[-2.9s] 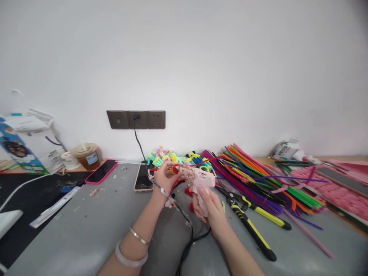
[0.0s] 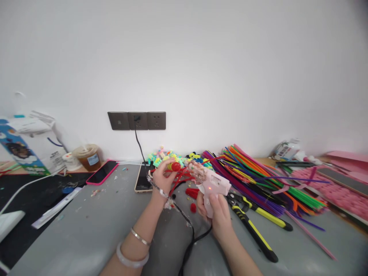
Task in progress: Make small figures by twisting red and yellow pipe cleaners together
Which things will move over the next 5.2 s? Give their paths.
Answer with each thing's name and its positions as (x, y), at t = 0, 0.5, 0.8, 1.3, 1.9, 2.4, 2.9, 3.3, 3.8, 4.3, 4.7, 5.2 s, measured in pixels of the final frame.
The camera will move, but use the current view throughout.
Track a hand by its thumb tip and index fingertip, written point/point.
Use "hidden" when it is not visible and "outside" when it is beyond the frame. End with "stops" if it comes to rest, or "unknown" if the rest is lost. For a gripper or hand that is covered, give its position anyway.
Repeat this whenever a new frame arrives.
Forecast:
pink hot glue gun: (212, 184) (136, 187) (91, 188) (98, 212) stops
yellow and red pipe cleaner figure: (174, 167) (176, 168) (178, 169) (178, 170) (180, 169) (182, 170) (184, 172) (187, 175) stops
small red pipe cleaner coil: (193, 208) (193, 208) (193, 208) (193, 208) (191, 207) (198, 187) (201, 168) (196, 172) stops
black power cord with glue bits: (170, 199) (144, 189) (133, 184) (140, 189) (130, 192) stops

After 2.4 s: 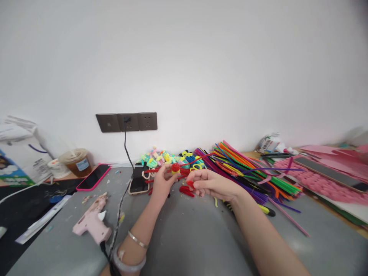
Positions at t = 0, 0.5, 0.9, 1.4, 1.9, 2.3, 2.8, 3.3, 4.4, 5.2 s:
yellow and red pipe cleaner figure: (175, 169) (177, 172) (180, 174) (181, 174) (181, 174) (182, 174) (182, 175) (183, 173) (184, 172) (186, 173)
small red pipe cleaner coil: (190, 185) (193, 166) (189, 170) (188, 170) (189, 169) (188, 170) (188, 170) (189, 169) stops
left hand: (181, 173)/(175, 167) (183, 175)/(178, 171) (184, 179)/(180, 173) (185, 179)/(180, 174) (187, 180)/(175, 176) (188, 181)/(176, 176) (187, 181)/(176, 177) (186, 177)/(178, 174) (184, 175)/(179, 172) (186, 174)/(182, 173)
right hand: (192, 184)/(187, 183) (194, 164)/(192, 165) (191, 167)/(189, 169) (190, 167)/(188, 169) (192, 165)/(189, 167) (190, 167)/(188, 169) (189, 168)/(188, 171) (192, 166)/(190, 167) (194, 166)/(191, 165) (195, 164)/(191, 165)

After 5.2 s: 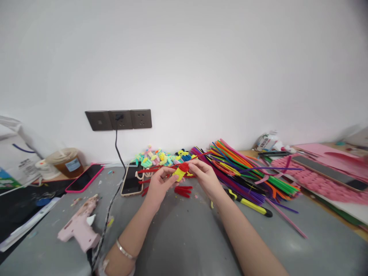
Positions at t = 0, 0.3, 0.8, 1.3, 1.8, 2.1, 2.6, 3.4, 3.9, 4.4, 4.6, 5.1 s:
small red pipe cleaner coil: (185, 167) (185, 167) (187, 166) (186, 167) (186, 167) (186, 167) (181, 163) (175, 164) (173, 172) (173, 173) (173, 172) (175, 170)
left hand: (180, 175)/(176, 174) (180, 175)/(176, 173) (179, 175)/(176, 173) (179, 176)/(177, 174) (178, 174)/(176, 172) (179, 174)/(177, 172) (180, 176)/(172, 173) (172, 173)/(169, 167) (175, 177)/(173, 170) (174, 177)/(172, 171) (173, 177)/(171, 170) (169, 172)/(170, 170)
right hand: (189, 164)/(186, 165) (190, 164)/(186, 162) (191, 167)/(186, 163) (191, 168)/(187, 165) (192, 166)/(189, 164) (191, 166)/(187, 165) (196, 159)/(189, 157) (182, 170)/(179, 170) (182, 172)/(177, 171) (182, 173)/(177, 171) (182, 172)/(177, 171) (184, 169)/(178, 168)

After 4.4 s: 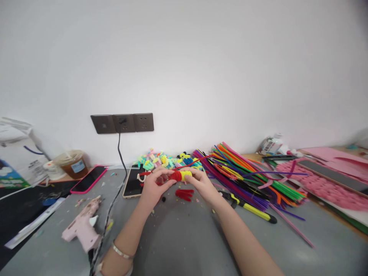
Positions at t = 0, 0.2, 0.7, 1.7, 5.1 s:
small red pipe cleaner coil: (174, 176) (174, 175) (176, 173) (184, 165) hidden
black power cord with glue bits: (116, 198) (116, 198) (116, 198) (116, 198) (148, 184)
left hand: (175, 180)/(174, 174) (174, 180)/(172, 173) (170, 175)/(171, 173) (162, 170)/(161, 172) (148, 162)/(156, 173)
right hand: (183, 176)/(178, 174) (183, 175)/(179, 174) (185, 173)/(180, 171) (183, 177)/(184, 170) (151, 191)/(153, 188)

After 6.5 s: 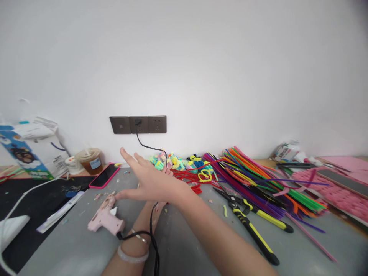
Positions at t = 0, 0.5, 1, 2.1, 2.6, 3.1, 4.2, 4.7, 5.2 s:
black power cord with glue bits: (164, 181) (165, 182) (167, 182) (172, 181) (170, 180) (169, 180) (171, 185) (167, 186) (168, 187)
right hand: (115, 200)/(118, 152) (153, 176)/(149, 161) (173, 168)/(168, 166) (178, 173)/(177, 174) (169, 160)/(167, 163) (180, 166)/(177, 171) (173, 180)/(176, 183) (172, 186)/(171, 189) (166, 190)/(168, 184)

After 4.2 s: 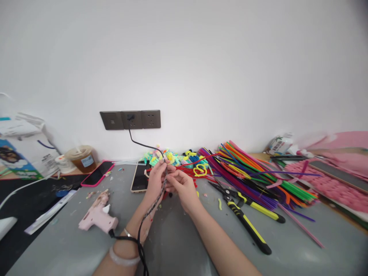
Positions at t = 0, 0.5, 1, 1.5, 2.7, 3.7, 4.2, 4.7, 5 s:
black power cord with glue bits: (164, 181) (160, 182) (161, 183) (160, 185) (155, 184) hidden hidden (159, 182) (160, 180)
left hand: (168, 163)/(169, 164) (162, 161)/(162, 160) (163, 161)/(164, 161) (161, 161)/(164, 161) (156, 159)/(156, 160) unknown
right hand: (166, 175)/(170, 179) (164, 181)/(164, 185) (159, 186)/(161, 180) (161, 188)/(164, 191) (155, 214)/(159, 219) (144, 183)/(152, 183) (134, 150)/(132, 156) (152, 152)/(152, 158) (155, 184)/(164, 192)

